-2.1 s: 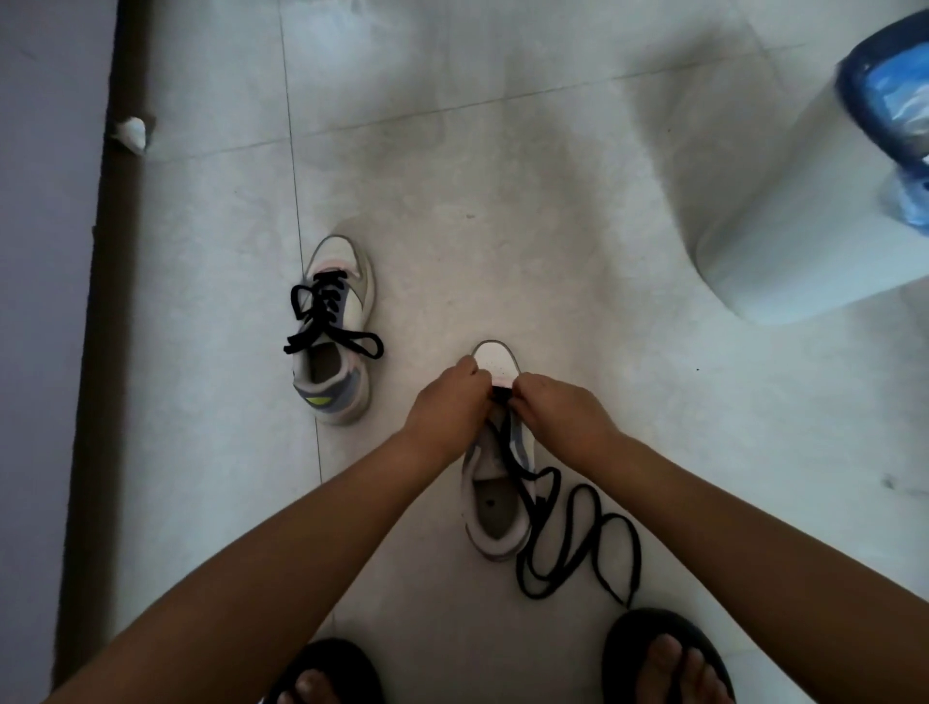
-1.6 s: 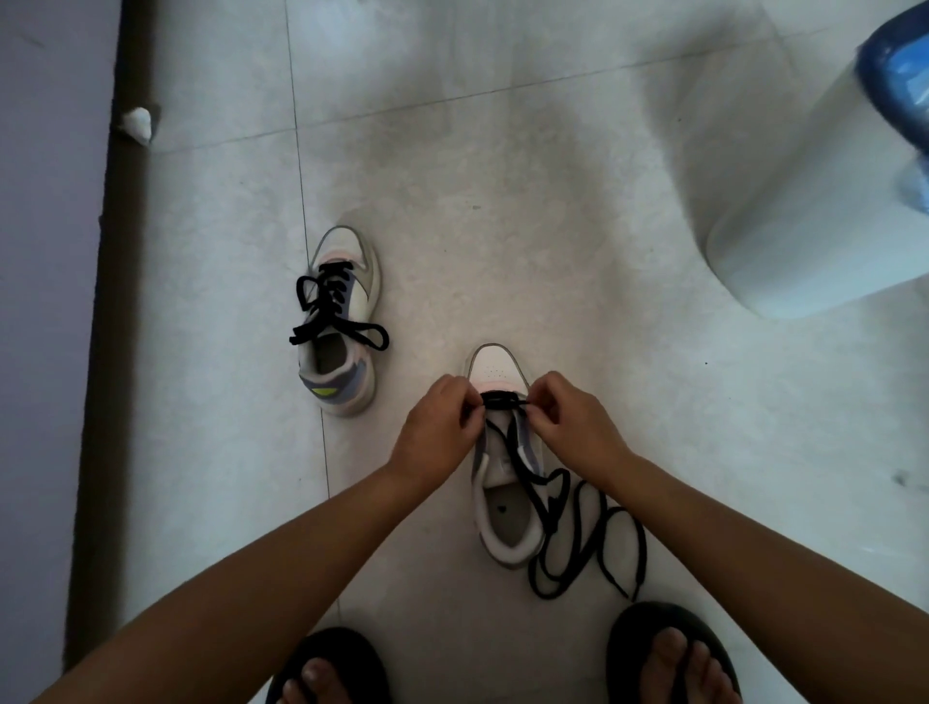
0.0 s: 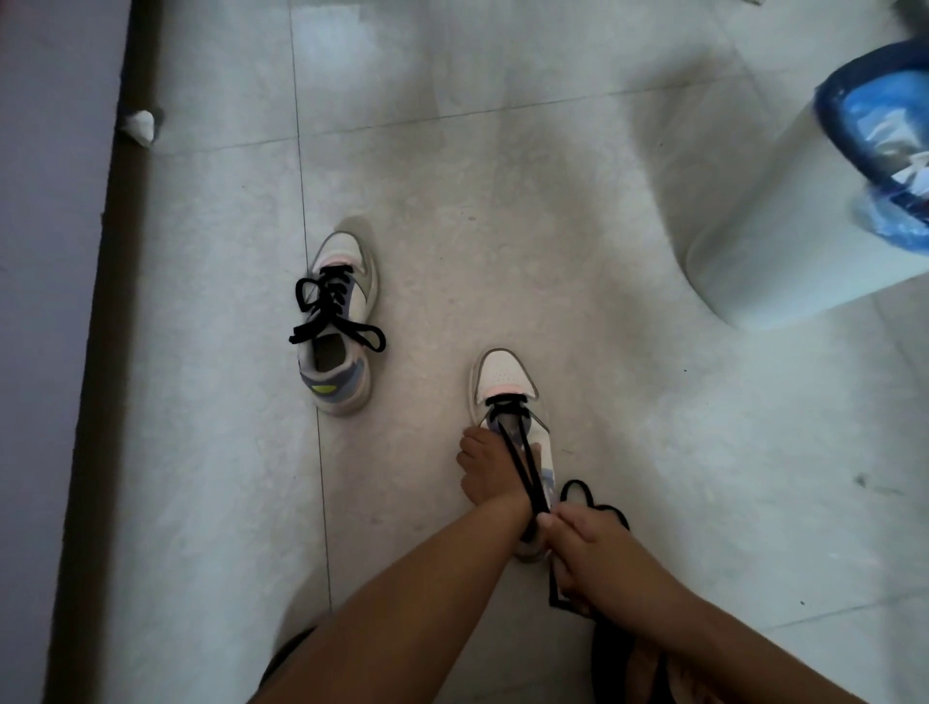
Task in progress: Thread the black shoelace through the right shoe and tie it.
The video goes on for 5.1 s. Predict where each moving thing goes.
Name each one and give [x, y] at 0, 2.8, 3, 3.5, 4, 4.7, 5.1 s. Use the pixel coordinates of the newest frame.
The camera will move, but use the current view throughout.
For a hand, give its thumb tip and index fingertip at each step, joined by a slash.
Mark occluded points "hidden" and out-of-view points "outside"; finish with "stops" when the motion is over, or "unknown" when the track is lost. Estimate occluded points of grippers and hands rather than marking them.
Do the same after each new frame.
black shoelace: [537, 501] hidden [517, 418] [510, 405] stops

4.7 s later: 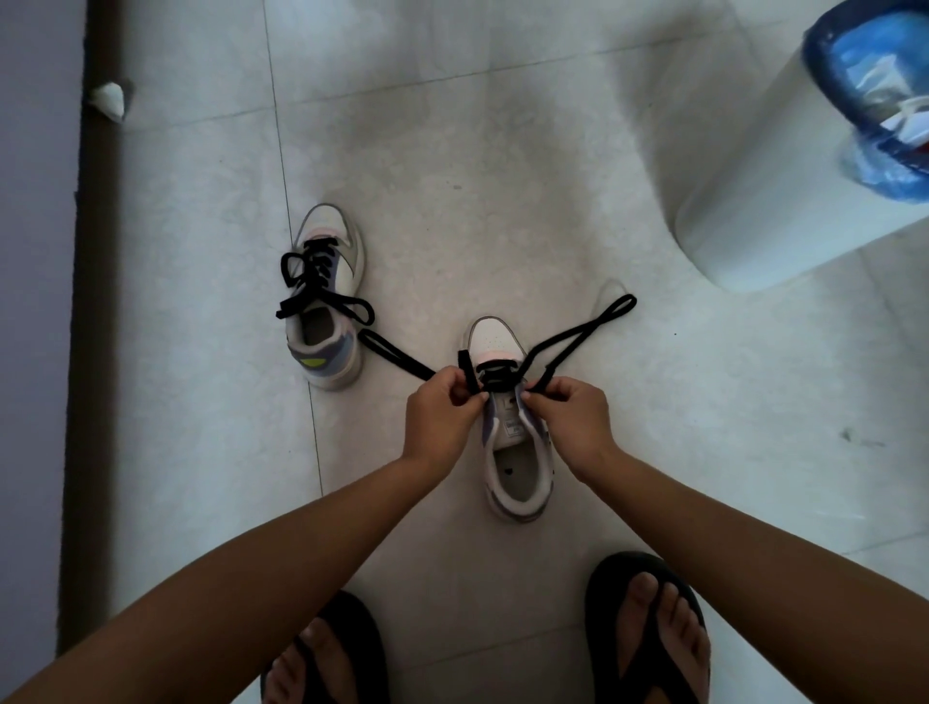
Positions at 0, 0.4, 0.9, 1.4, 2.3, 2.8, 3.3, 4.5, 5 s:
white sneaker with pink and purple trim: [508, 420] [505, 418] [499, 421] [499, 421] [500, 417] [485, 371] [480, 338] hidden hidden
black shoelace: [501, 375] [499, 376] [498, 377] [499, 376] [494, 375] [486, 343] [467, 357] [489, 332] [498, 395]
left hand: [482, 392]/[476, 391] [503, 417]/[494, 399] [476, 404]/[482, 397] [483, 398]/[489, 393] [545, 482]/[462, 413] [505, 413]/[462, 364] [469, 352]/[430, 311] unknown
right hand: [525, 392]/[524, 397] [519, 408]/[520, 375] [517, 401]/[508, 390] [513, 408]/[512, 411] [494, 397]/[498, 381] [508, 388]/[500, 388] [515, 428]/[474, 455] [480, 336]/[468, 354] unknown

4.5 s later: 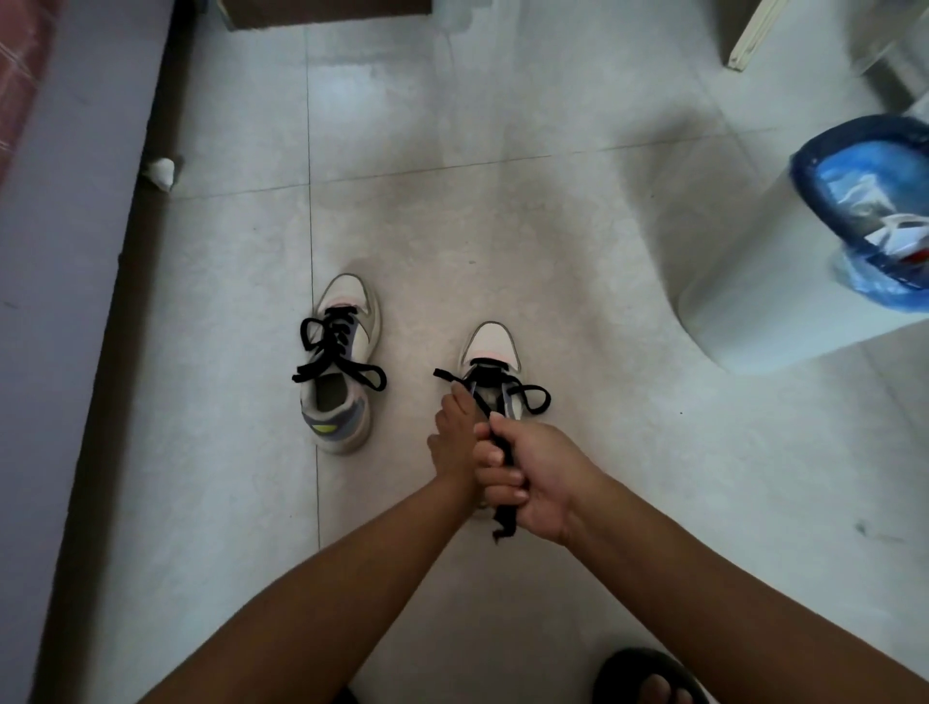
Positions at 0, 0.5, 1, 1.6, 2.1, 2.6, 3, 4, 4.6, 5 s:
white sneaker with pink and purple trim: hidden hidden [482, 441] [481, 446] [485, 464] [487, 467] stops
black shoelace: [498, 406] [504, 470] [512, 541] [514, 548] [513, 565] [512, 569] stops

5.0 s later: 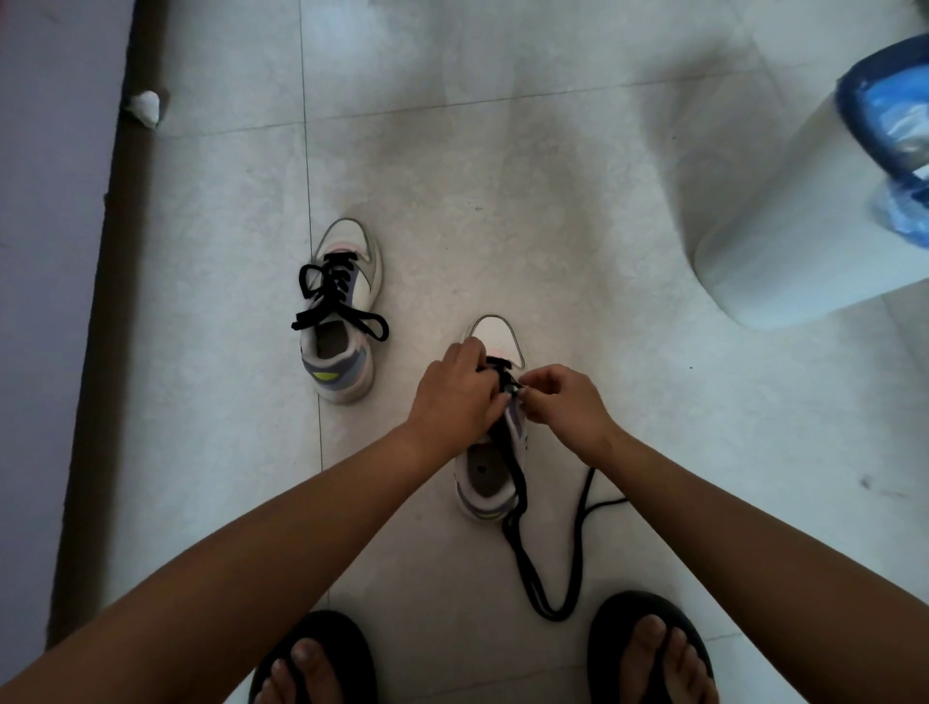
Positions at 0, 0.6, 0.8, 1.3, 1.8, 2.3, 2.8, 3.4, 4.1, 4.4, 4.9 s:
white sneaker with pink and purple trim: [493, 421] [496, 423] [497, 425] [504, 422] [502, 422] [497, 427] [497, 427] [497, 427] [497, 427] [495, 431] [477, 435]
black shoelace: [514, 520] [511, 517] [528, 461] [512, 473] [516, 461] [497, 489] [501, 487] [502, 402] [474, 421] [405, 391] [375, 391]
left hand: [502, 383]/[487, 375] [502, 471]/[445, 398] [543, 484]/[457, 408] [540, 450]/[478, 390] [521, 451]/[470, 388] [502, 510]/[505, 500] [497, 431]/[513, 449] [283, 408]/[269, 435] [501, 263]/[532, 307] [80, 207]/[159, 240] [54, 200]/[132, 224]
right hand: [519, 390]/[522, 382] [493, 470]/[519, 429] [540, 467]/[542, 461] [502, 554]/[526, 524] [511, 473]/[499, 487] [511, 424]/[480, 446] [494, 457]/[497, 468] [863, 341]/[890, 386] [508, 249]/[488, 269] [501, 422]/[489, 406] [445, 401]/[456, 410]

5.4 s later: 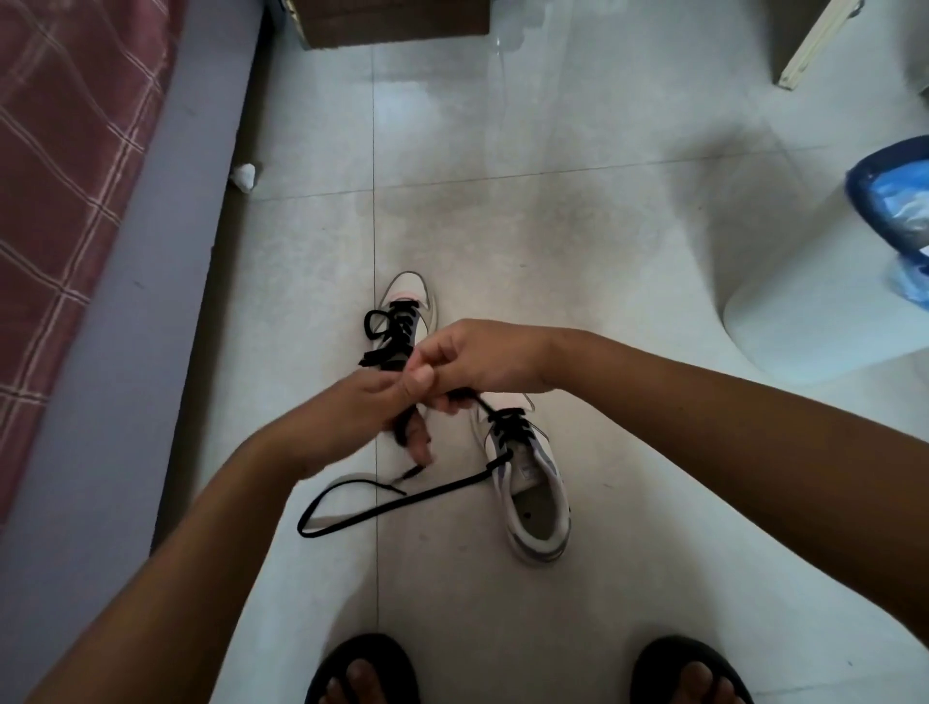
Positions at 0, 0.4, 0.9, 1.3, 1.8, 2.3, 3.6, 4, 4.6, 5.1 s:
white sneaker with pink and purple trim: [521, 467] [521, 467] [521, 467] [514, 461] [502, 421] [545, 285] [553, 309] [542, 302] [530, 294] [543, 282]
black shoelace: [476, 435] [504, 430] [543, 433] [516, 436] [520, 405] [557, 277] [562, 295] [540, 282] [555, 286] [574, 280]
left hand: [433, 378]/[453, 415] [367, 418]/[365, 455] [528, 436]/[537, 468] [520, 438]/[526, 477] [506, 413]/[498, 406] [525, 307]/[549, 300] [535, 328]/[545, 305] [520, 313]/[541, 309] [530, 318]/[539, 286] [552, 322]/[555, 285]
right hand: [414, 388]/[409, 395] [622, 388]/[618, 395] [519, 416]/[553, 446] [575, 393]/[571, 397] [572, 381]/[573, 393] [563, 315]/[566, 329] [566, 330]/[570, 319] [568, 323]/[569, 323] [561, 314]/[567, 289] [581, 314]/[595, 325]

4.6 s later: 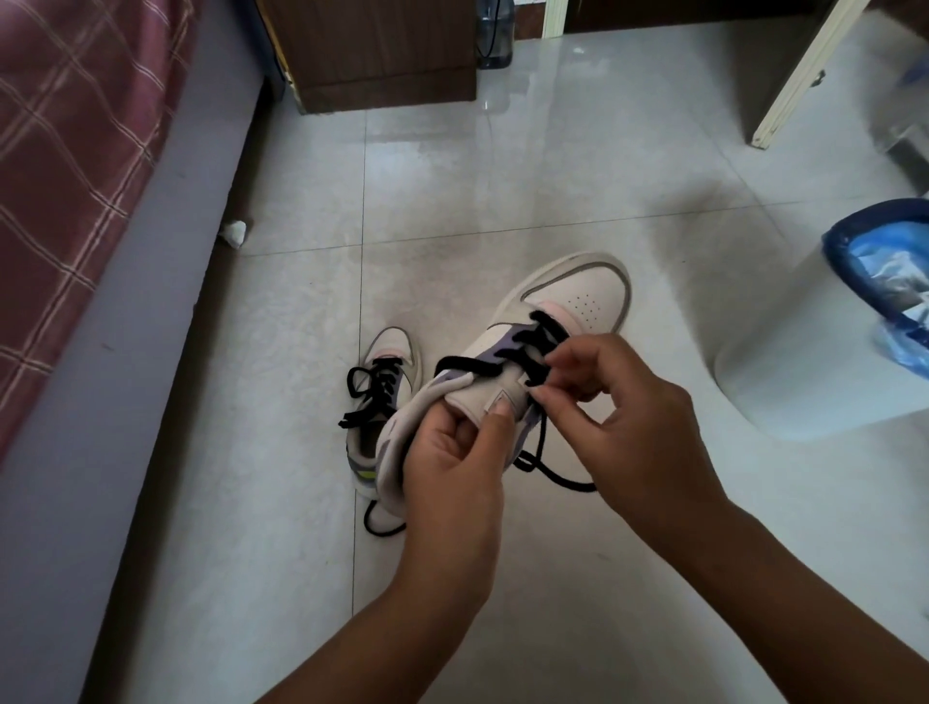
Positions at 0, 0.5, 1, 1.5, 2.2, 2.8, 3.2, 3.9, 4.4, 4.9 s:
white sneaker with pink and purple trim: [501, 375] [513, 364] [518, 394] [518, 411] [522, 470] [483, 550] [490, 571] [475, 567] [494, 575] [507, 578]
black shoelace: [528, 363] [547, 358] [536, 376] [539, 403] [551, 484] [500, 479] [496, 539] [525, 489] [518, 547] [505, 538]
left hand: [503, 396]/[511, 364] [525, 402]/[527, 364] [515, 415]/[520, 389] [506, 421]/[519, 388] [516, 453]/[537, 436] [451, 458]/[459, 472] [470, 481]/[467, 489] [462, 499]/[451, 483] [467, 553]/[469, 493] [451, 550]/[465, 483]
right hand: [535, 392]/[540, 367] [556, 392]/[570, 408] [542, 403]/[539, 411] [552, 427]/[558, 412] [543, 471]/[556, 461] [815, 408]/[828, 406] [495, 534]/[509, 514] [664, 441]/[678, 438] [488, 537]/[497, 521] [514, 448]/[510, 445]

